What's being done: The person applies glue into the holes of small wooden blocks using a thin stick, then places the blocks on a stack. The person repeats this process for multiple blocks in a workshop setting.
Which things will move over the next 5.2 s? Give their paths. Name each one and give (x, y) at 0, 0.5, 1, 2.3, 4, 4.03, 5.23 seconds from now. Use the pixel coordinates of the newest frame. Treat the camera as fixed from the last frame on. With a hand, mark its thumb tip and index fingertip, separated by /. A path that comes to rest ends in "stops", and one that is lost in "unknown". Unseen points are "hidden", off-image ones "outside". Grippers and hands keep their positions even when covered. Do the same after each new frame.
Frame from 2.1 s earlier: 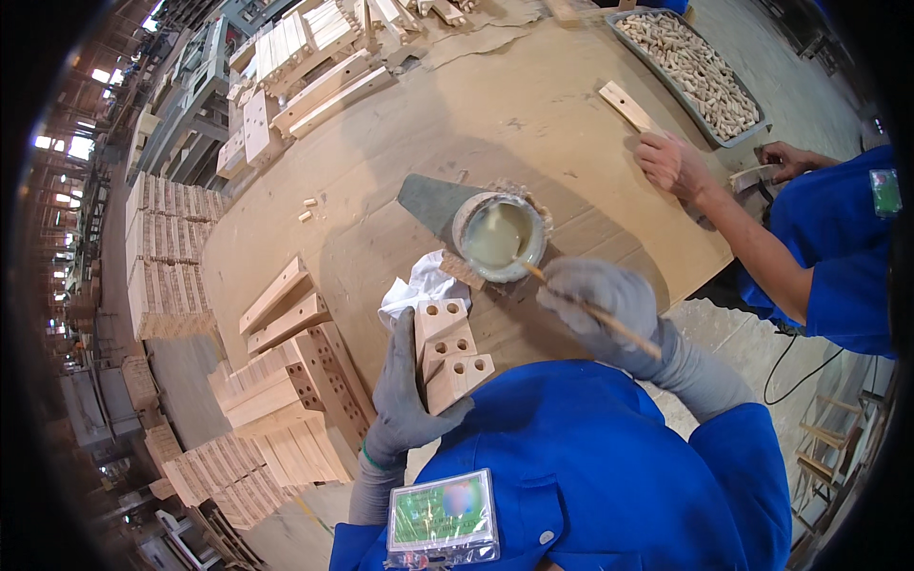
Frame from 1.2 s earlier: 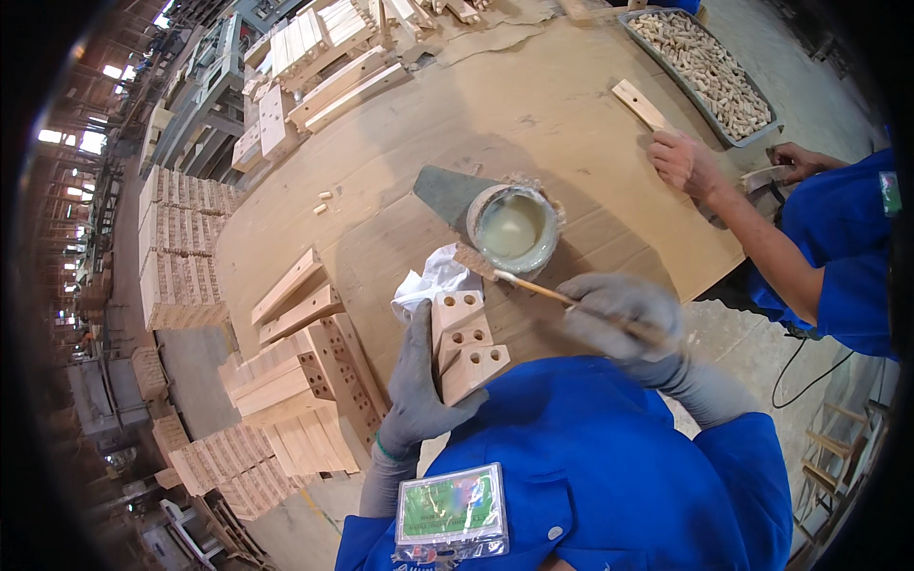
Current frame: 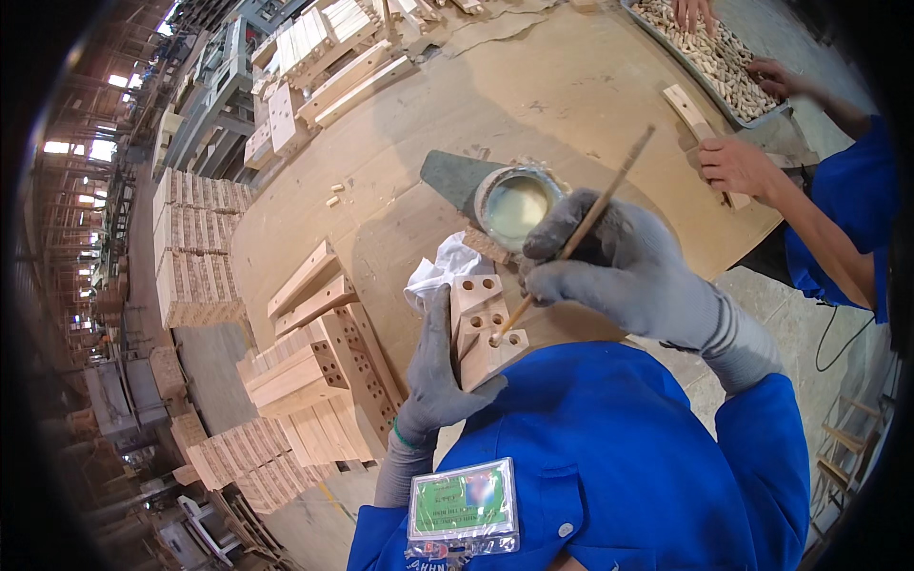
thin wooden glue stick: (577, 236) (576, 228) (600, 214) hidden (649, 214) (635, 208) (609, 280)
bundle of drilled wooden blocks: (484, 330) (482, 333) (361, 316) (649, 104) (640, 97) stops
bundle of drilled wooden blocks: (291, 368) (291, 368) (291, 368) (291, 368) (262, 440) (271, 435) (469, 351)
left hand: (501, 379)/(441, 291) (497, 379)/(435, 293) (275, 296)/(314, 254) (560, 177)/(476, 110) (297, 479)/(202, 413) (297, 480)/(208, 405) (514, 396)/(436, 315)
right hand: (537, 288)/(535, 260) (531, 292)/(527, 259) (568, 211)/(582, 201) (653, 112)/(651, 89) (604, 216)/(608, 205) (598, 213)/(604, 201) (580, 283)/(590, 268)

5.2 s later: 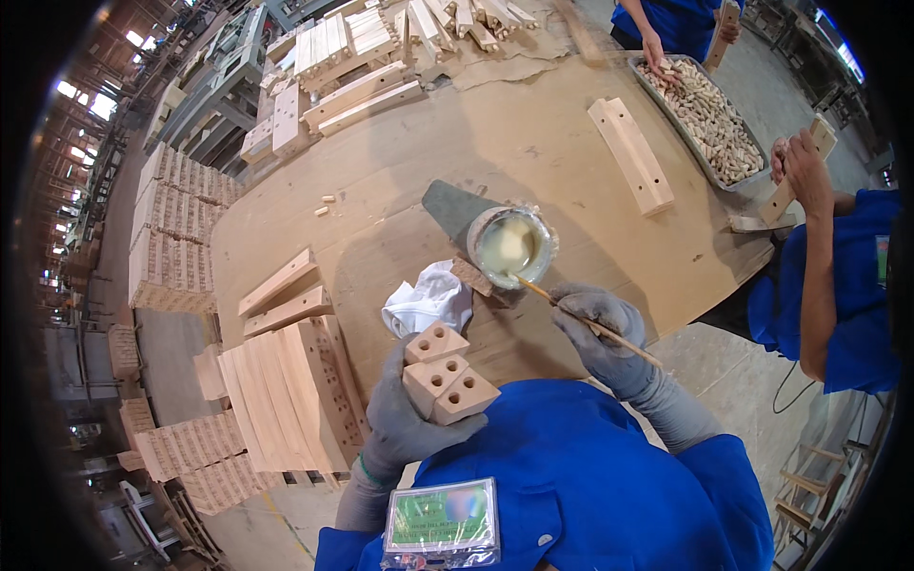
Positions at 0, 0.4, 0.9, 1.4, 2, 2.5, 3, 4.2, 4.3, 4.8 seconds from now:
thin wooden glue stick: (586, 320) (581, 266) (553, 228) (567, 222) (539, 224) (537, 256) (542, 240) (579, 233) (573, 223) (526, 222)
bundle of drilled wooden blocks: (446, 374) (470, 367) (472, 372) (471, 371) (470, 372) (469, 364) (469, 363) (459, 353) stops
left hand: (485, 420)/(418, 336) (497, 416)/(448, 328) (497, 422)/(444, 329) (501, 421)/(448, 328) (497, 421)/(440, 328) (497, 413)/(443, 322) (497, 407)/(447, 319) (493, 400)/(443, 316) (494, 401)/(443, 317) (495, 407)/(435, 318)
right hand: (558, 321)/(570, 307) (583, 260)/(584, 253) (506, 274)/(515, 265) (520, 247)/(528, 253) (493, 260)/(503, 258) (500, 296)/(503, 276) (508, 306)/(505, 276) (558, 241)/(559, 235) (540, 245)/(540, 246) (489, 272)/(498, 265)

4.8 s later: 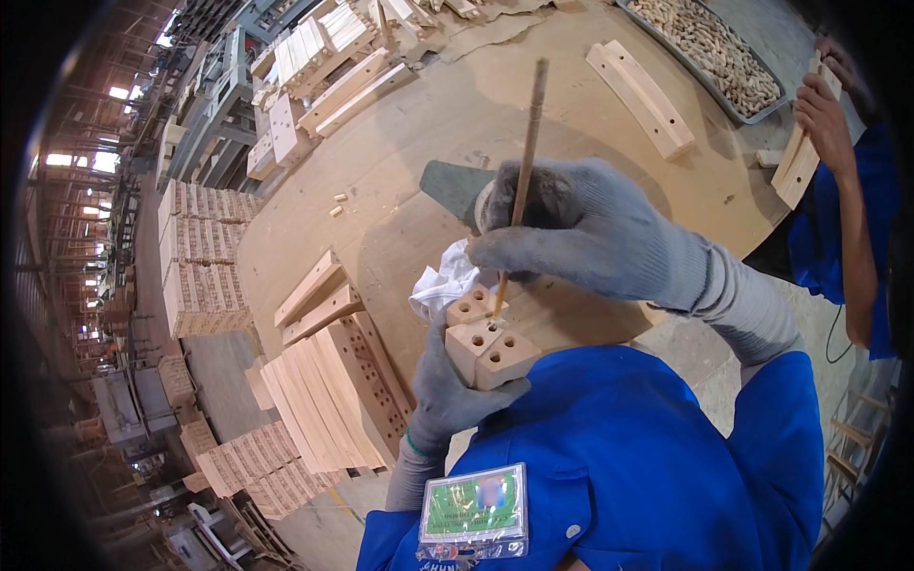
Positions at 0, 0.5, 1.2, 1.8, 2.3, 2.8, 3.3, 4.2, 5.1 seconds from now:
thin wooden glue stick: (521, 193) (549, 209) (546, 193) (500, 209) (512, 130) (470, 181) (440, 220) (626, 214) (614, 293)
bundle of drilled wooden blocks: (487, 338) (482, 337) (478, 336) (477, 335) (416, 325) (444, 194) (368, 227) (440, 348) (476, 335)
left hand: (529, 387)/(457, 303) (520, 385)/(445, 302) (520, 380)/(453, 300) (520, 377)/(439, 297) (474, 363)/(380, 293) (474, 274)/(516, 219) (400, 233)/(395, 177) (489, 387)/(412, 315) (512, 379)/(447, 298)
right hand: (487, 256)/(499, 245) (508, 255)/(525, 254) (503, 248)/(516, 236) (481, 285)/(476, 251) (477, 150)/(446, 140) (449, 175)/(397, 157) (415, 301)/(383, 161) (592, 223)/(599, 208) (580, 290)/(589, 276)

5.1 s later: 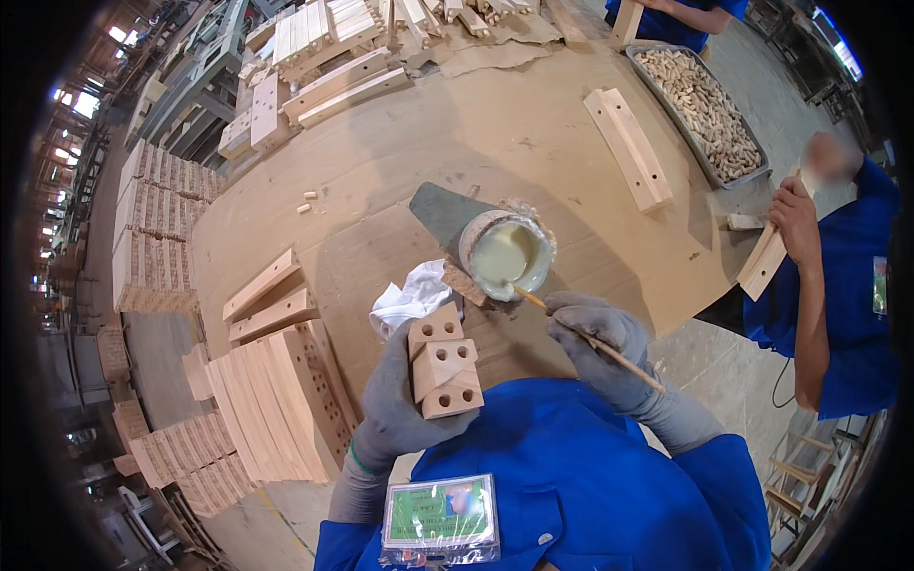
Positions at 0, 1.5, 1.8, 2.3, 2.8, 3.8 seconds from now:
thin wooden glue stick: (588, 338) (599, 244) (578, 248) (601, 237) (577, 261) (585, 321)
bundle of drilled wooden blocks: (444, 363) (475, 374) (475, 373) (471, 365) (468, 364) (439, 349)
left hand: (475, 408)/(420, 323) (492, 424)/(455, 328) (493, 426)/(459, 328) (489, 420)/(451, 319) (485, 419)/(446, 319) (469, 403)/(414, 309)
right hand: (554, 331)/(568, 321) (543, 266)/(542, 266) (522, 281)/(519, 271) (544, 262)/(540, 258) (530, 310)/(532, 277) (548, 327)/(560, 312)

